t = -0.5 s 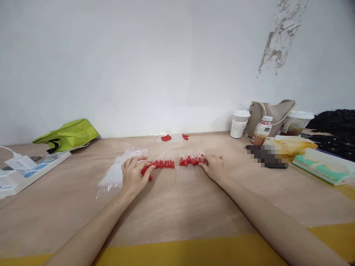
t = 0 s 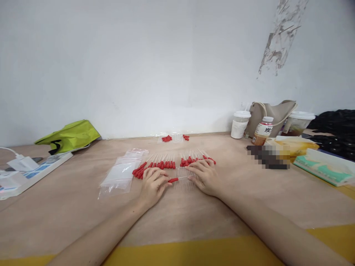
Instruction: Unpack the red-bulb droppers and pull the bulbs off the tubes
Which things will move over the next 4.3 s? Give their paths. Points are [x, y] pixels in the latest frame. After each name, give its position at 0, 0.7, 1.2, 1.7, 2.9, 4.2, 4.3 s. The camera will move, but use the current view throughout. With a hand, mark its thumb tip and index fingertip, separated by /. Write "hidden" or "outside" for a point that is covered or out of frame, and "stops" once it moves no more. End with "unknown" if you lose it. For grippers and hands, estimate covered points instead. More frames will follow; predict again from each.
red rubber bulb: [172, 180] [175, 185] [151, 162] [135, 161] hidden hidden hidden
clear dropper tube: [186, 177] [186, 185] [196, 167] [192, 173] hidden hidden hidden
left hand: [170, 182]/[171, 180] [177, 186]/[175, 185] [150, 166]/[152, 162] [135, 163]/[132, 161] unknown
right hand: [190, 176]/[187, 169] [187, 184]/[187, 186] [198, 169]/[194, 169] [192, 174]/[190, 175] [200, 168]/[202, 174] [186, 183]/[184, 184] [187, 184]/[185, 185]

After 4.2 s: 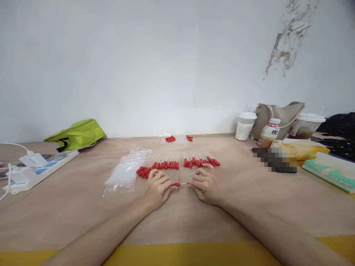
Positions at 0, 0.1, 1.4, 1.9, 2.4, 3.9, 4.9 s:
red rubber bulb: [176, 185] [177, 185] [139, 153] hidden hidden hidden hidden
clear dropper tube: [186, 185] [187, 185] [194, 163] [181, 175] [178, 178] hidden hidden
red rubber bulb: hidden hidden hidden hidden hidden [174, 172] [180, 183]
clear dropper tube: hidden hidden hidden hidden hidden [190, 168] [189, 183]
left hand: [177, 186]/[177, 184] [177, 186]/[177, 186] [138, 156]/[138, 150] unknown
right hand: [190, 183]/[188, 185] [191, 184]/[189, 186] [196, 164]/[192, 166] [179, 177]/[180, 178] [172, 189]/[178, 179] [199, 175]/[200, 159] [192, 181]/[189, 182]

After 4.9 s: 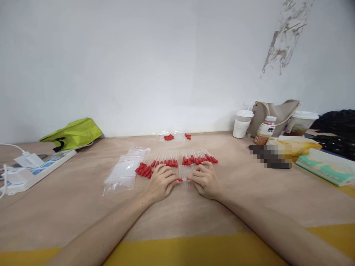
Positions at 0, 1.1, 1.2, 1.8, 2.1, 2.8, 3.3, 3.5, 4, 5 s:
red rubber bulb: [179, 180] [138, 157] [141, 157] hidden hidden hidden hidden hidden hidden hidden
clear dropper tube: [187, 180] [203, 169] [201, 170] hidden hidden hidden hidden hidden hidden hidden
red rubber bulb: hidden hidden hidden hidden hidden [171, 162] [165, 164] [170, 175] [173, 179] [179, 187]
clear dropper tube: hidden hidden hidden hidden hidden hidden [174, 155] [185, 167] [186, 180] [188, 187]
left hand: [178, 181]/[179, 181] [137, 158]/[134, 155] [140, 159]/[137, 156] [137, 156]/[138, 160] [164, 165]/[163, 164] [176, 163]/[180, 162] [165, 165]/[162, 165] [171, 177]/[172, 173] [174, 182]/[177, 174] [173, 185]/[172, 189]
right hand: [191, 179]/[187, 179] [206, 169]/[203, 169] [204, 170]/[201, 170] [198, 179]/[199, 172] [205, 167]/[202, 165] [207, 165]/[203, 165] [204, 167]/[201, 163] [197, 176]/[197, 159] [188, 181]/[183, 178] [197, 184]/[195, 186]

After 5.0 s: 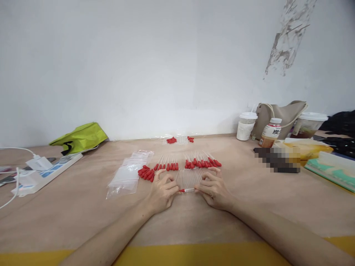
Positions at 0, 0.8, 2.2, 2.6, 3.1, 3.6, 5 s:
red rubber bulb: [181, 191] [141, 159] hidden hidden hidden hidden hidden
clear dropper tube: [191, 191] [198, 173] hidden hidden hidden hidden hidden
red rubber bulb: hidden [155, 168] hidden [174, 176] [173, 178] [172, 179] [175, 179]
clear dropper tube: hidden [160, 160] [158, 152] [190, 174] [190, 175] [190, 177] [191, 178]
left hand: [175, 189]/[175, 193] [141, 162]/[137, 159] [160, 152]/[156, 153] [173, 178]/[174, 179] [172, 181]/[176, 176] [172, 180]/[175, 178] [176, 181]/[178, 180]
right hand: [200, 188]/[197, 190] [199, 173]/[197, 173] [207, 170]/[205, 174] [213, 177]/[213, 175] [205, 172]/[207, 173] [205, 169]/[205, 172] [202, 173]/[200, 171]

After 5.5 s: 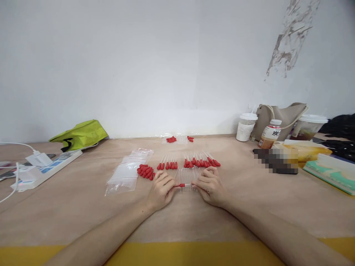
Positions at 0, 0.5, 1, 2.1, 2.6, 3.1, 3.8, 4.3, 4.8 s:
red rubber bulb: [181, 185] [157, 162] [142, 161] hidden hidden hidden hidden hidden hidden
clear dropper tube: [190, 185] [206, 168] [204, 175] hidden hidden hidden hidden hidden hidden
red rubber bulb: [159, 166] [159, 166] [159, 166] [159, 166] [166, 173] [174, 181] [178, 191] [153, 162] [142, 161]
clear dropper tube: hidden hidden [162, 158] hidden [162, 145] [190, 180] [188, 190] [205, 168] [207, 173]
left hand: [180, 186]/[181, 186] [155, 165]/[159, 161] [141, 163]/[139, 160] [159, 162]/[157, 162] [159, 153]/[158, 154] [174, 183]/[176, 181] [177, 189]/[174, 191] [151, 167]/[155, 161] [141, 163]/[137, 159]
right hand: [194, 185]/[191, 186] [209, 170]/[204, 168] [206, 175]/[202, 175] [209, 167]/[211, 179] [208, 167]/[210, 178] [204, 176]/[200, 168] [193, 190]/[192, 191] [210, 169]/[208, 170] [211, 173]/[207, 173]

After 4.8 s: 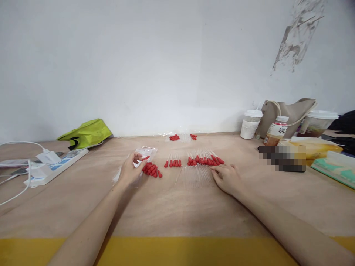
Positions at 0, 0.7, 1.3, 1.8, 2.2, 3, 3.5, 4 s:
red rubber bulb: [146, 158] [136, 157] hidden hidden hidden hidden hidden hidden
red rubber bulb: [166, 164] [166, 164] [167, 164] [170, 168] [174, 173] [172, 177] [142, 153] [142, 159]
clear dropper tube: [169, 156] [169, 156] [169, 152] [169, 148] [189, 170] [197, 178] [194, 167] [182, 175]
left hand: [145, 161]/[142, 157] [143, 157]/[141, 159] [167, 160]/[163, 163] [164, 155]/[162, 156] [173, 174]/[174, 170] [167, 177]/[170, 180] [141, 156]/[141, 150] [142, 160]/[140, 160]
right hand: [215, 170]/[211, 170] [207, 174]/[206, 171] [207, 172]/[204, 167] [209, 168]/[207, 166] [212, 165]/[207, 165] [207, 177]/[204, 180] [198, 170]/[194, 170] [177, 183]/[179, 177]

